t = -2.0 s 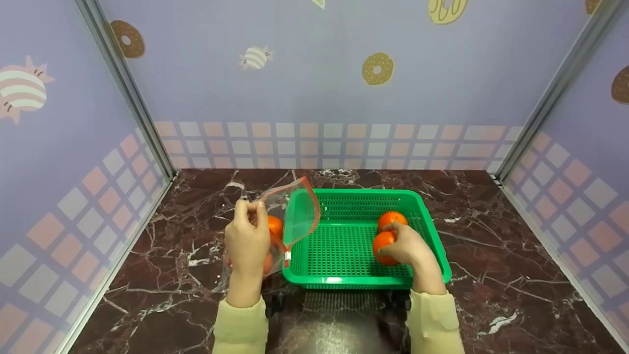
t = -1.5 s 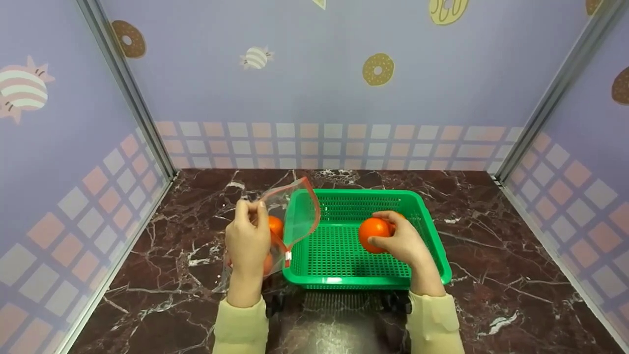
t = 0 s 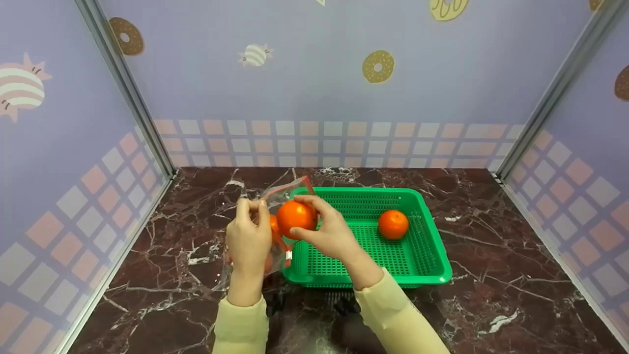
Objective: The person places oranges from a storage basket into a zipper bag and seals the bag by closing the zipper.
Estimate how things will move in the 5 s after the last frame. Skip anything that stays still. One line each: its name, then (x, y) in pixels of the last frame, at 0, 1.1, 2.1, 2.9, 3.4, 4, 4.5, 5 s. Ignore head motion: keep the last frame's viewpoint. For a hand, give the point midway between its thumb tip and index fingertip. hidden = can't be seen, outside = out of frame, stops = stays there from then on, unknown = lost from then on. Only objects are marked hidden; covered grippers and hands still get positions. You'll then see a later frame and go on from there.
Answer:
orange: (393, 224) (393, 224) (393, 224) (393, 224) (392, 226) (390, 224) (380, 212) (365, 205)
right hand: (289, 210) (296, 213) (343, 192) (379, 205) (380, 218) (379, 218) (368, 200) (358, 192)

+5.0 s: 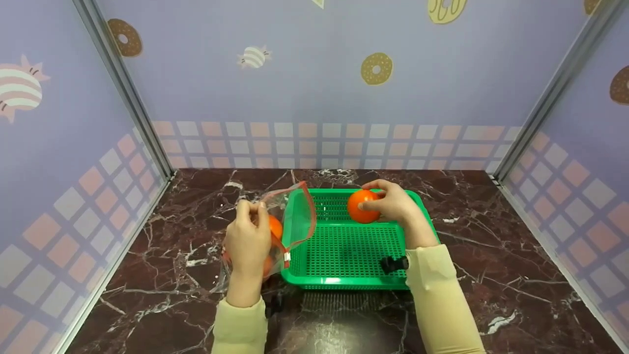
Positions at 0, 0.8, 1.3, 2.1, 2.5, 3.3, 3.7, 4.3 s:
orange: (365, 206) (312, 215) (285, 227) (272, 239) (266, 237) hidden hidden hidden
clear zipper bag with red seal: (266, 238) (266, 238) (265, 237) (267, 237) (264, 231) (250, 227) stops
left hand: (259, 204) (258, 203) (258, 203) (257, 203) (251, 203) (229, 200) (247, 199) (239, 208)
right hand: (357, 194) (307, 201) (280, 214) (307, 221) (294, 208) (250, 186) (250, 204) (258, 234)

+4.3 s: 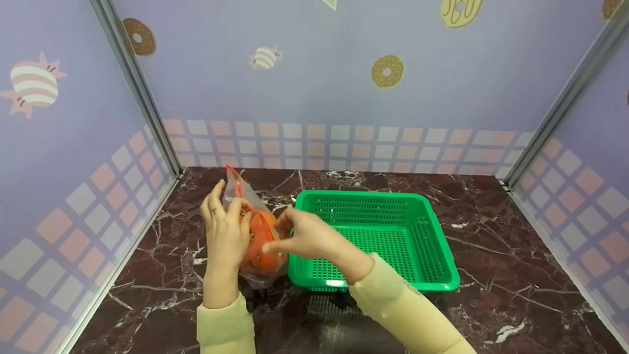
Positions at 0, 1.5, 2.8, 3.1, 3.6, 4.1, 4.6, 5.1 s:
clear zipper bag with red seal: (255, 230) (237, 232) stops
left hand: (248, 207) (242, 191) (267, 193) (258, 191) (235, 189) (209, 189) (185, 188) (177, 188)
right hand: (267, 234) (285, 199) (289, 200) (291, 200) (295, 201) (297, 201) stops

